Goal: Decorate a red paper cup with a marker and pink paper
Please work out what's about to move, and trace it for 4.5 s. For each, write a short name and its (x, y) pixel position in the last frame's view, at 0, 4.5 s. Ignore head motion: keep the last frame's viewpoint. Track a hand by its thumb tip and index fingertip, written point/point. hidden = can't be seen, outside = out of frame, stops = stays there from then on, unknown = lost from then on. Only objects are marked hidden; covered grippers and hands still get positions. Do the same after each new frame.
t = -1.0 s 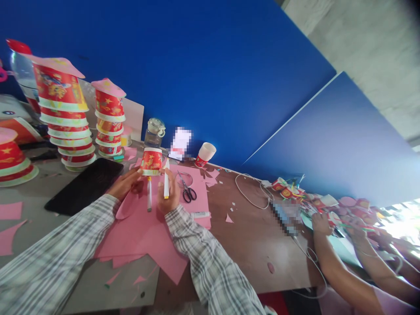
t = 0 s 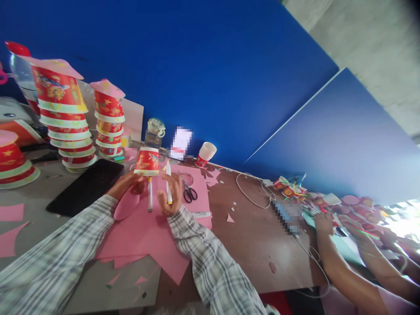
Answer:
right hand: (160, 191)/(162, 177) (165, 182)/(161, 176)

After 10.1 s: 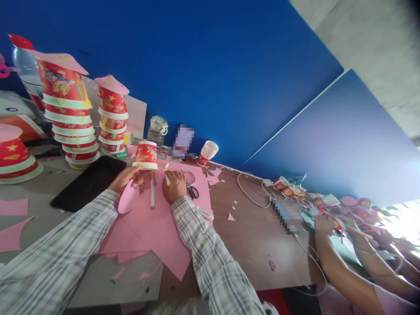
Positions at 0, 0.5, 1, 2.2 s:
right hand: (164, 179)/(165, 172) (157, 183)/(165, 172) (158, 181)/(162, 171) (149, 196)/(151, 183)

